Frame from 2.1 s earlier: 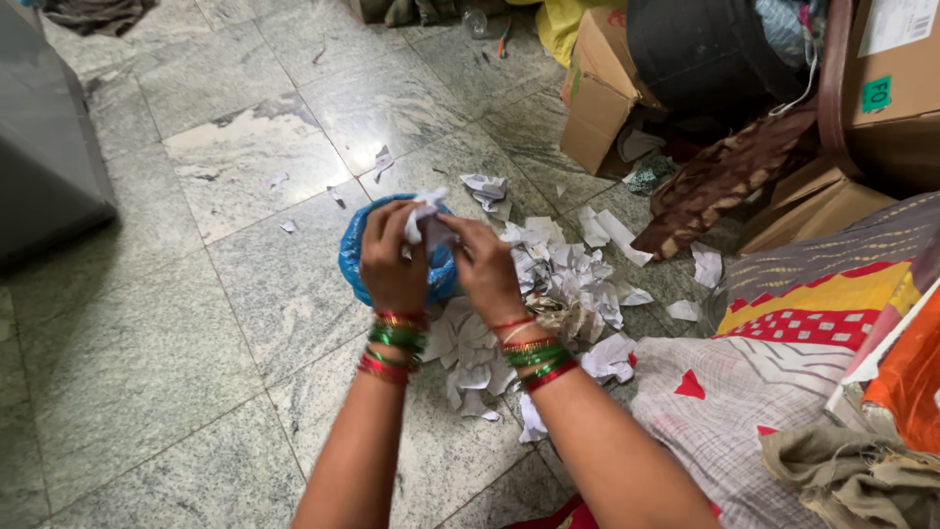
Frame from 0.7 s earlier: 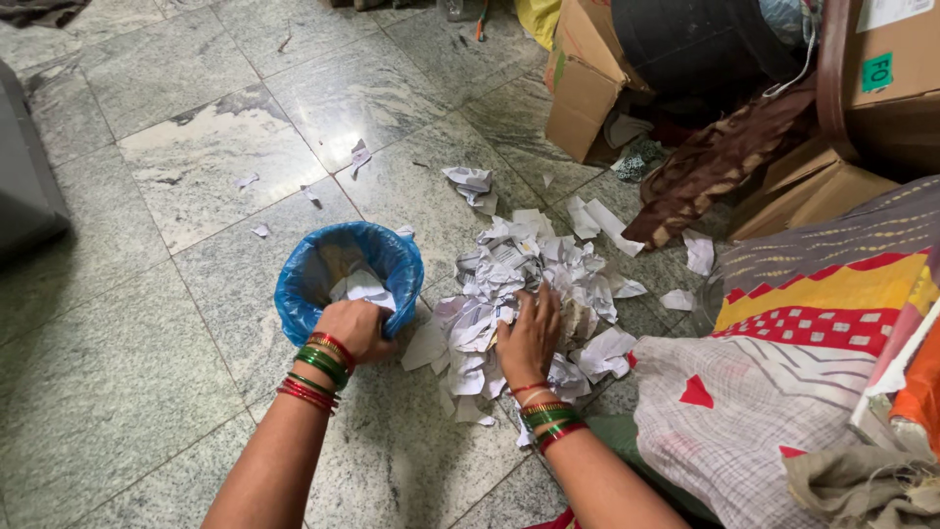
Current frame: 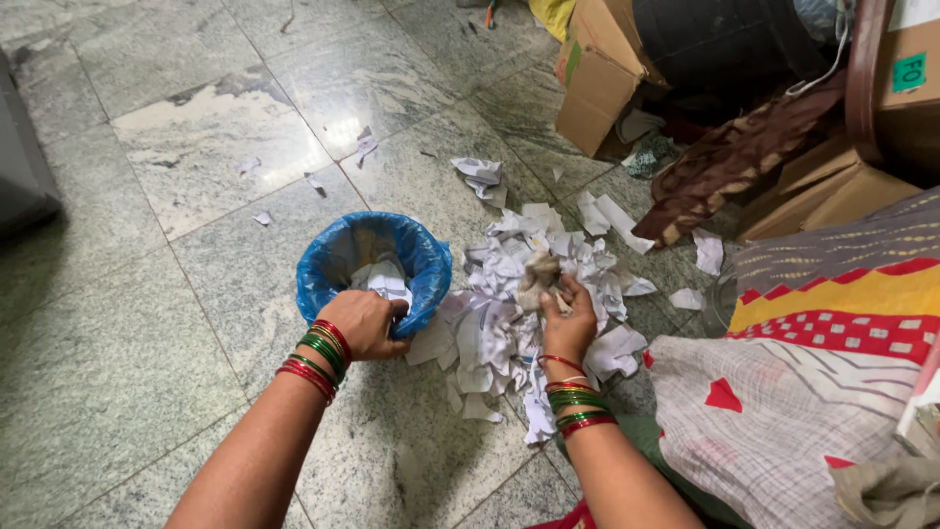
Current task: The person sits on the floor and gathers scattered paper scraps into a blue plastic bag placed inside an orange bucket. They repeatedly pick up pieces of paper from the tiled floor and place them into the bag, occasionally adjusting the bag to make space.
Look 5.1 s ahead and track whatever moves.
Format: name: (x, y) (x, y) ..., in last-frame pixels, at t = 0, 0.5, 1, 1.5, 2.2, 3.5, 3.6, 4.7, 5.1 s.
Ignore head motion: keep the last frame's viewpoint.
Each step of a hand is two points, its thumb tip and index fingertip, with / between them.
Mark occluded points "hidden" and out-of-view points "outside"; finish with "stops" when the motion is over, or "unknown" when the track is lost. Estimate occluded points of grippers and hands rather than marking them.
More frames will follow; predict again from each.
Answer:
crumpled brownish newspaper: (543, 282) (466, 245) (386, 270) (393, 272) (394, 278) (394, 278) (394, 278) hidden hidden
small wad of white paper scraps: hidden hidden hidden hidden (521, 310) (488, 237) (404, 246) (410, 269) (412, 271)
left hand: (403, 348)/(397, 322) (407, 345)/(392, 327) (411, 346)/(384, 322) (408, 345)/(396, 323) (406, 347)/(387, 328) (410, 349)/(396, 330) (412, 348)/(405, 322) (426, 326)/(410, 260) (430, 327)/(408, 266)
right hand: (547, 296)/(568, 278) (478, 261)/(485, 238) (425, 301)/(411, 277) (414, 319)/(413, 294) (507, 331)/(522, 302) (488, 275)/(497, 254) (444, 282)/(423, 257) (421, 311)/(426, 293) (425, 313)/(421, 295)

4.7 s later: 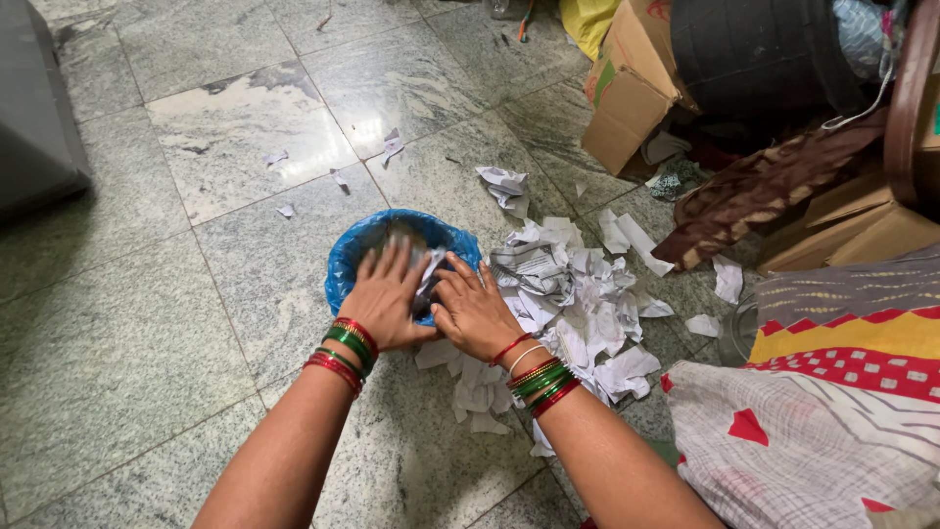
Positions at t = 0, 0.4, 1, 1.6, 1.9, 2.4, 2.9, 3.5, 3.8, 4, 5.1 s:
orange bucket lined with blue plastic bag: (399, 270) (402, 270) (406, 268) (420, 266) (416, 267) (421, 266) (424, 263) stops
small wad of white paper scraps: (429, 270) (429, 272) (408, 264) (434, 273) (434, 273) (434, 273) hidden hidden hidden hidden hidden
crumpled printed paper: (529, 269) (529, 269) (529, 269) (529, 269) (533, 278) (561, 249) (440, 236) (437, 264) (425, 267) stops
bunch of white paper pieces: hidden hidden hidden hidden hidden hidden hidden hidden hidden (468, 397) (491, 363)
left hand: (441, 329)/(428, 261) (444, 330)/(425, 267) (443, 303)/(450, 254) (453, 304)/(414, 210) (452, 306)/(413, 210) (452, 287)/(415, 206) (444, 271)/(423, 209) (406, 253)/(401, 236) (370, 250)/(362, 239) stops
right hand: (436, 313)/(442, 295) (440, 315)/(437, 297) (517, 340)/(522, 320) (532, 317)/(539, 304) (521, 325)/(546, 277) (561, 275)/(562, 271) (464, 299)/(458, 270) (422, 329)/(445, 296) (412, 324)/(446, 291) (408, 319)/(446, 293) (473, 411)/(490, 367)

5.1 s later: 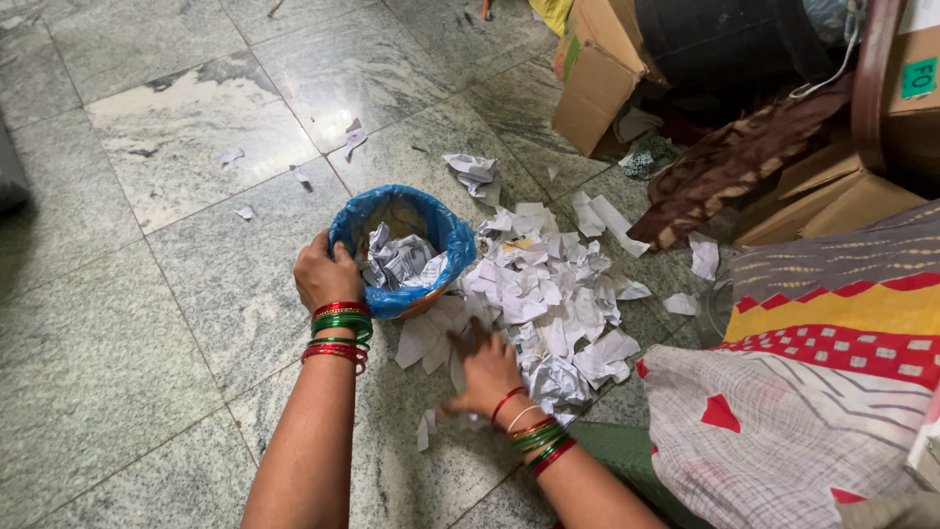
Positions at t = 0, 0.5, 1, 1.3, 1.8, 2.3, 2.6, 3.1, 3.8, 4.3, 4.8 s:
orange bucket lined with blue plastic bag: (399, 251) (400, 250) (399, 252) (402, 250) (401, 251) (405, 251) (402, 248) (402, 252) (404, 250) (408, 252) (378, 260)
bunch of white paper pieces: (473, 353) (520, 310) (396, 230) (406, 242) (407, 233) stops
left hand: (338, 243)/(329, 231) (338, 242)/(328, 228) (336, 244)/(327, 231) (337, 244)/(329, 231) (339, 245)/(330, 233) (341, 245)/(332, 234) (341, 243)/(333, 231) (343, 244)/(333, 231) (342, 244)/(333, 230) (346, 244)/(337, 229) (318, 254)/(305, 243)
right hand: (457, 402)/(472, 356) (515, 319)/(535, 293) (389, 288)/(395, 257) (392, 283)/(410, 288) (540, 292)/(575, 271) (515, 316)/(557, 294) (515, 365)/(568, 368) (594, 319)/(637, 342) (553, 298)/(597, 297) (504, 306)/(553, 282) (479, 375)/(500, 314)

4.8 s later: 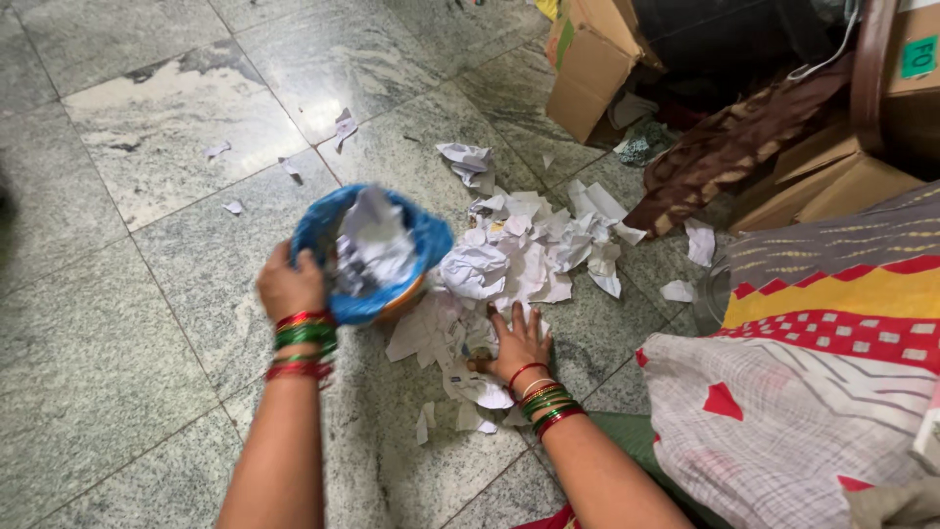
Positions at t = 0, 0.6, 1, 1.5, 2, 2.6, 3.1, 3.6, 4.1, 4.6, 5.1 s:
orange bucket lined with blue plastic bag: (367, 254) (348, 280) (349, 279) (349, 278) (349, 278) (354, 276) (357, 280) (350, 280) stops
large crumpled white paper: (474, 270) (474, 270) (465, 280) (499, 265) (318, 272) (345, 271) stops
bunch of paper scraps with colored print: hidden (468, 364) (468, 364) (468, 364) (468, 364) (468, 364) (468, 364) (468, 364) (483, 349) (488, 309) (394, 255)
left hand: (305, 250)/(292, 239) (278, 278)/(266, 268) stops
right hand: (472, 366)/(492, 305) (472, 324)/(505, 298) (466, 318)/(471, 283) (515, 271)/(519, 264) (355, 307)/(337, 279) (348, 300)/(342, 294) (355, 301)/(337, 284) (493, 295)/(505, 261) (481, 346)/(497, 323) (489, 303)/(503, 293) (405, 260)/(428, 225)

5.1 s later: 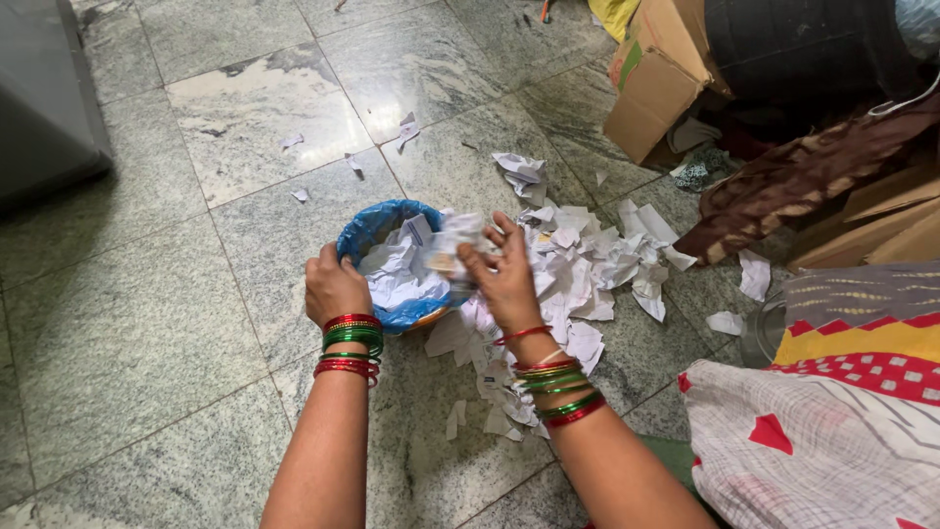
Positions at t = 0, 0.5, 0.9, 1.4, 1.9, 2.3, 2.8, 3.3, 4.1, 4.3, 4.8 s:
bunch of paper scraps with colored print: (461, 247) (408, 267) (415, 272) (411, 270) (411, 270) (411, 270) (411, 270) (411, 270) (411, 270) hidden hidden
flat white paper scraps: hidden hidden hidden hidden hidden (556, 351) (549, 356) (549, 312) (455, 206) (401, 278) (390, 253)
right hand: (468, 253)/(491, 223) (401, 306)/(400, 270) (405, 301)/(410, 283) (490, 353)/(464, 353) (543, 334)/(552, 314) (532, 361)/(556, 328) (506, 389)/(544, 325) (538, 330)/(567, 298) (461, 252)/(459, 230) (418, 298)/(407, 277) (423, 278)/(422, 234)

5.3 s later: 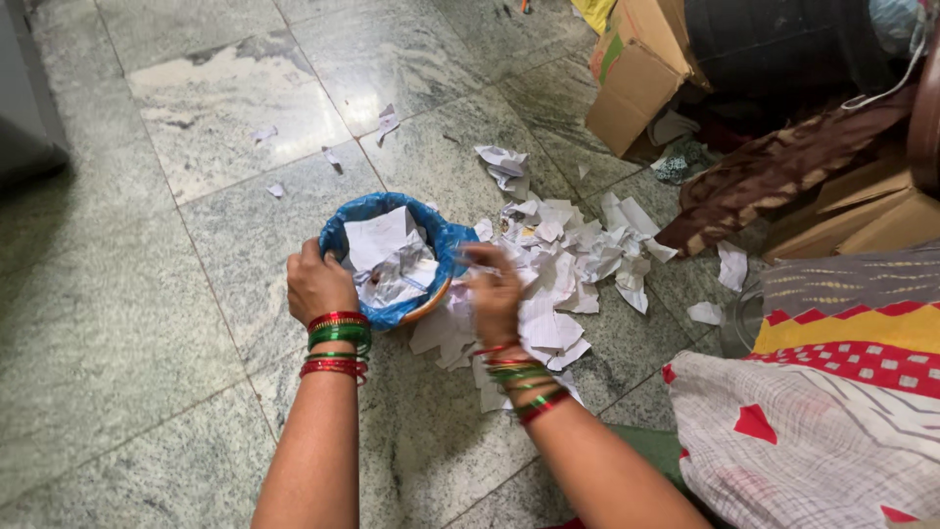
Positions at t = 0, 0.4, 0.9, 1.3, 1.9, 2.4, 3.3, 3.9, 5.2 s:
orange bucket lined with blue plastic bag: (392, 260) (392, 259) (394, 258) (391, 258) (392, 259) (393, 260) (406, 239) stops
left hand: (329, 256)/(321, 245) (327, 255)/(318, 243) (330, 256)/(321, 246) (328, 256)/(319, 244) (329, 258)/(319, 247) (329, 260)/(318, 248) (357, 207)/(306, 192) outside/(873, 200) outside
right hand: (473, 274)/(464, 254) (453, 387)/(436, 367) (498, 411)/(500, 408) (520, 430)/(522, 428) (521, 355)/(574, 363) (495, 383)/(493, 357) (557, 370)/(572, 326) outside outside

